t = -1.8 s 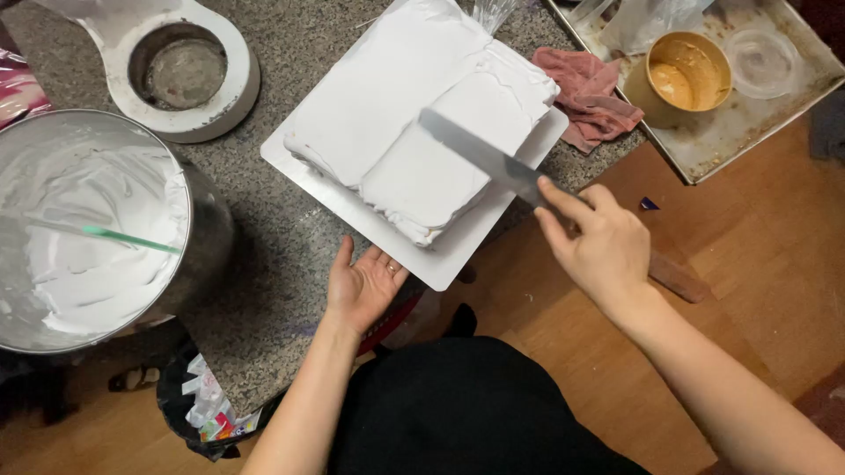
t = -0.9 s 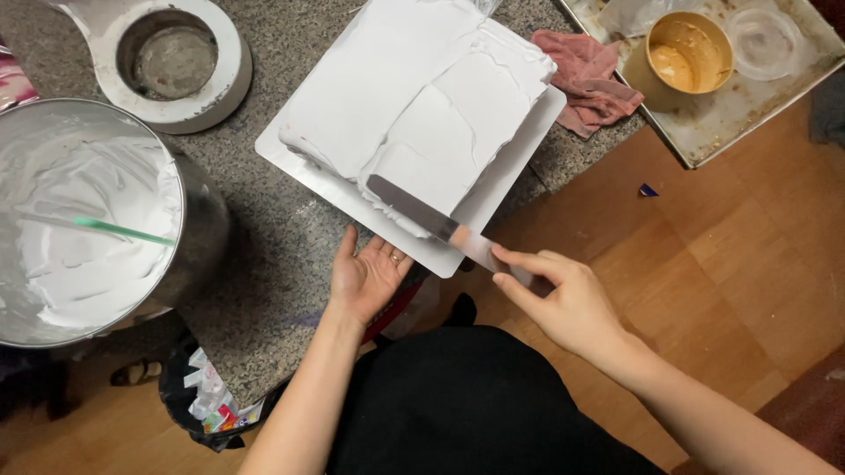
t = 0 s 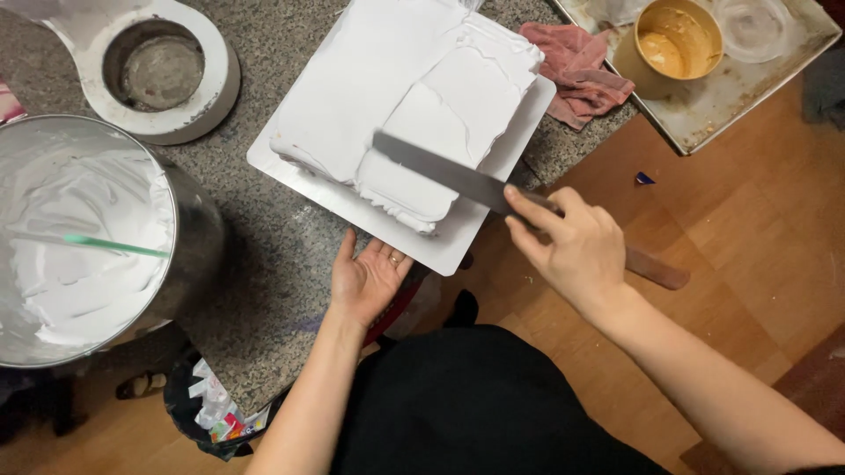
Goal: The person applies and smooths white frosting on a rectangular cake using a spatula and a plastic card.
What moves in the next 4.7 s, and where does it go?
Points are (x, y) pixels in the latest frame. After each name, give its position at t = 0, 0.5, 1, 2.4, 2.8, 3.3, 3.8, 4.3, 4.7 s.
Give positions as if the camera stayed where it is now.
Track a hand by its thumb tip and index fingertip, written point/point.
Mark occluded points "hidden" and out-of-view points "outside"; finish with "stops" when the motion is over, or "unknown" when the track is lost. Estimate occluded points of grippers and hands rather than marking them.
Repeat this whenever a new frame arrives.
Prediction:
long metal icing spatula with wooden handle: (515, 202) (522, 170) (527, 159) (575, 116) (563, 139) (546, 140) (521, 180) (556, 177) (497, 210)
white frosted rectangular cake on a board: (404, 103) (407, 105) (406, 113) (409, 112) (412, 109) (412, 104) (418, 98) (419, 89) (410, 89)
left hand: (345, 225)/(387, 220) (346, 229)/(389, 221) (345, 233)/(385, 224) (342, 229)/(385, 220) (345, 227)/(389, 219) (348, 224)/(391, 216) (372, 222)/(426, 218) (319, 212)/(362, 200) (332, 209)/(385, 202)
right hand: (512, 219)/(514, 204) (523, 191)/(521, 170) (529, 185)/(526, 161) (575, 144)/(583, 119) (558, 163)/(561, 138) (544, 164)/(547, 139) (526, 210)/(524, 176) (559, 208)/(563, 183) (502, 236)/(499, 208)

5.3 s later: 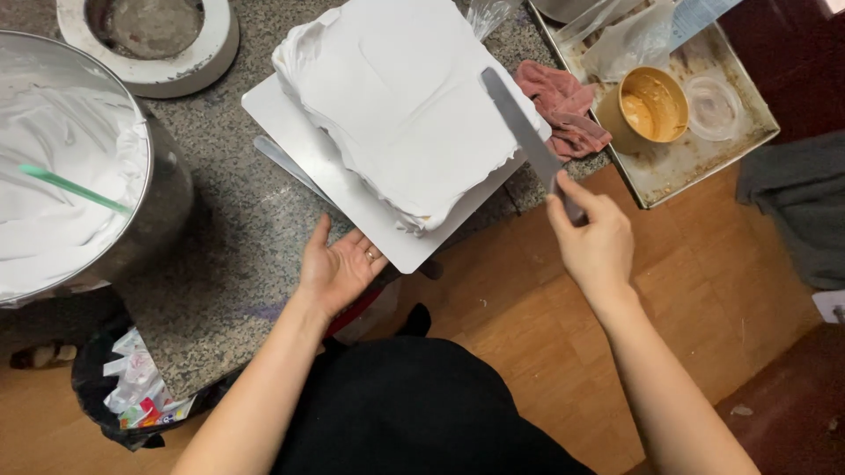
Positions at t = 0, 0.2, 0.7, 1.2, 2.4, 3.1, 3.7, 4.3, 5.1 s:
long metal icing spatula with wooden handle: (554, 179) (494, 229) (530, 207) (505, 226) (407, 249) (113, 265) (224, 173) (520, 197) (544, 237)
white frosted rectangular cake on a board: (405, 106) (410, 106) (408, 113) (409, 111) (420, 114) (364, 129) (411, 115) (405, 114) (414, 116)
left hand: (319, 212)/(374, 215) (323, 213)/(377, 217) (327, 215)/(380, 219) (325, 214)/(377, 218) (329, 227)/(383, 225) (268, 237)/(280, 244) (322, 220)/(352, 232) (321, 226)/(374, 221) (294, 220)/(351, 214)
right hand: (552, 204)/(561, 179) (522, 242)/(530, 218) (516, 239)/(521, 213) (506, 245)/(509, 223) (434, 268)/(405, 245) (167, 304)/(134, 266) (213, 199)/(212, 174) (528, 237)/(535, 188) (546, 239)/(542, 228)

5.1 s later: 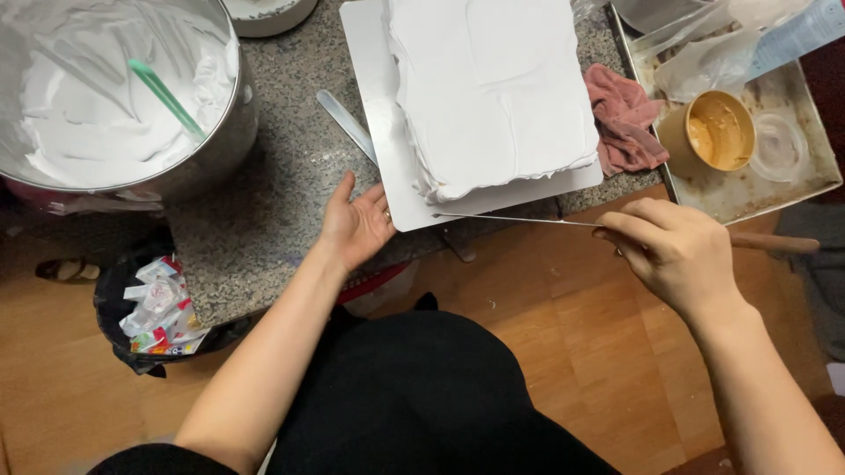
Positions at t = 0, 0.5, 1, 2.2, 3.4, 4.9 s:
long metal icing spatula with wooden handle: (607, 227) (609, 203) (599, 191) (591, 235) (646, 216) (565, 235)
left hand: (348, 170)/(404, 175) (353, 173)/(406, 176) (354, 174)/(409, 177) (358, 171)/(405, 178) (367, 174)/(413, 185) (357, 155)/(406, 164)
right hand: (608, 230)/(607, 217) (599, 202)/(601, 188) (600, 204)/(597, 174) (582, 252)/(598, 222) (633, 226)/(652, 202) (550, 245)/(552, 216)

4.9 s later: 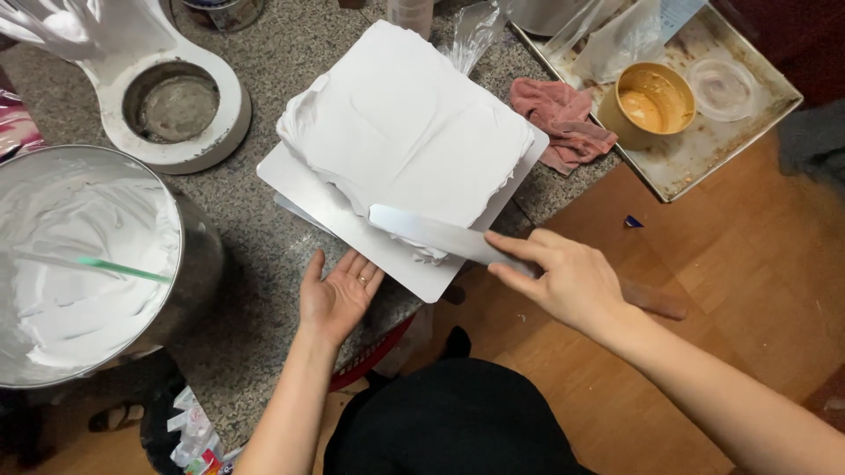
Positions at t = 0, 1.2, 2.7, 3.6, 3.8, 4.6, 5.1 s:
long metal icing spatula with wooden handle: (508, 256) (538, 177) (478, 205) (513, 116) (532, 149) (578, 210) (527, 279)
white frosted rectangular cake on a board: (407, 140) (410, 145) (417, 145) (415, 138) (405, 139) (381, 151) (384, 152)
left hand: (313, 245)/(358, 237) (322, 251)/(366, 241) (315, 250)/(356, 239) (390, 268)/(430, 264) (324, 245)/(378, 233) (331, 259)/(374, 253) (330, 259)/(371, 254)
right hand: (497, 271)/(491, 242) (519, 183)/(519, 159) (454, 218)/(451, 190) (518, 160)/(524, 113) (546, 203)/(544, 160) (575, 226)/(580, 205) (521, 292)/(517, 268)

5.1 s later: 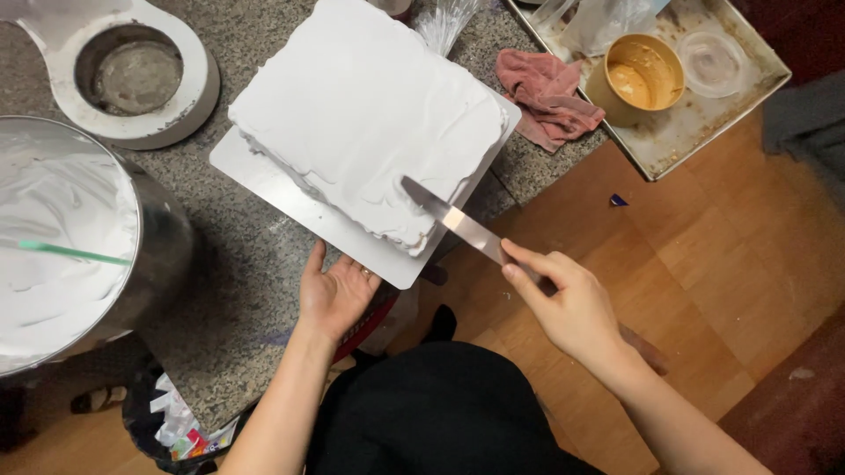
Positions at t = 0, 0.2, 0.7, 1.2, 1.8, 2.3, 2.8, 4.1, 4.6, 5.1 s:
long metal icing spatula with wooden handle: (515, 260) (518, 270) (583, 182) (553, 231) (551, 225) (576, 192) (571, 172) (526, 280) (554, 247) (567, 219)
right hand: (509, 274)/(505, 249) (507, 283)/(504, 260) (568, 191)/(569, 168) (543, 245)/(542, 218) (542, 237)/(541, 213) (561, 202)/(566, 179) (556, 188)/(560, 161) (512, 299)/(511, 269) (545, 262)/(544, 233) (554, 229)/(559, 202)

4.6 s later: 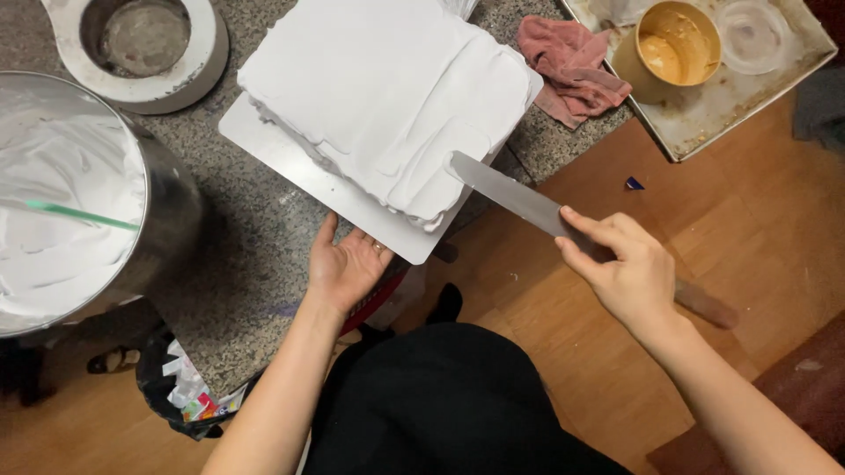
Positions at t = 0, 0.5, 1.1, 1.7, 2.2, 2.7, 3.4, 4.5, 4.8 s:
long metal icing spatula with wooden handle: (574, 230) (590, 201) (543, 232) (557, 214) (580, 149) (522, 196) (548, 113) (513, 161) (534, 70)
white frosted rectangular cake on a board: (384, 102) (385, 97) (395, 96) (394, 95) (397, 93) (400, 91) (395, 92) (398, 98) (397, 100)
left hand: (326, 212)/(370, 208) (330, 210)/(373, 207) (330, 203)/(367, 200) (332, 203)/(370, 199) (337, 204)/(375, 200) (313, 194)/(351, 189) (291, 197)/(334, 185) (301, 209)/(341, 194) (306, 214)/(348, 198)
right hand: (563, 244)/(564, 214) (575, 211)/(583, 183) (536, 245)/(532, 220) (546, 234)/(549, 205) (565, 161)/(567, 136) (519, 217)/(518, 186) (540, 134)/(549, 107) (503, 185)/(495, 153) (510, 87)/(509, 59)

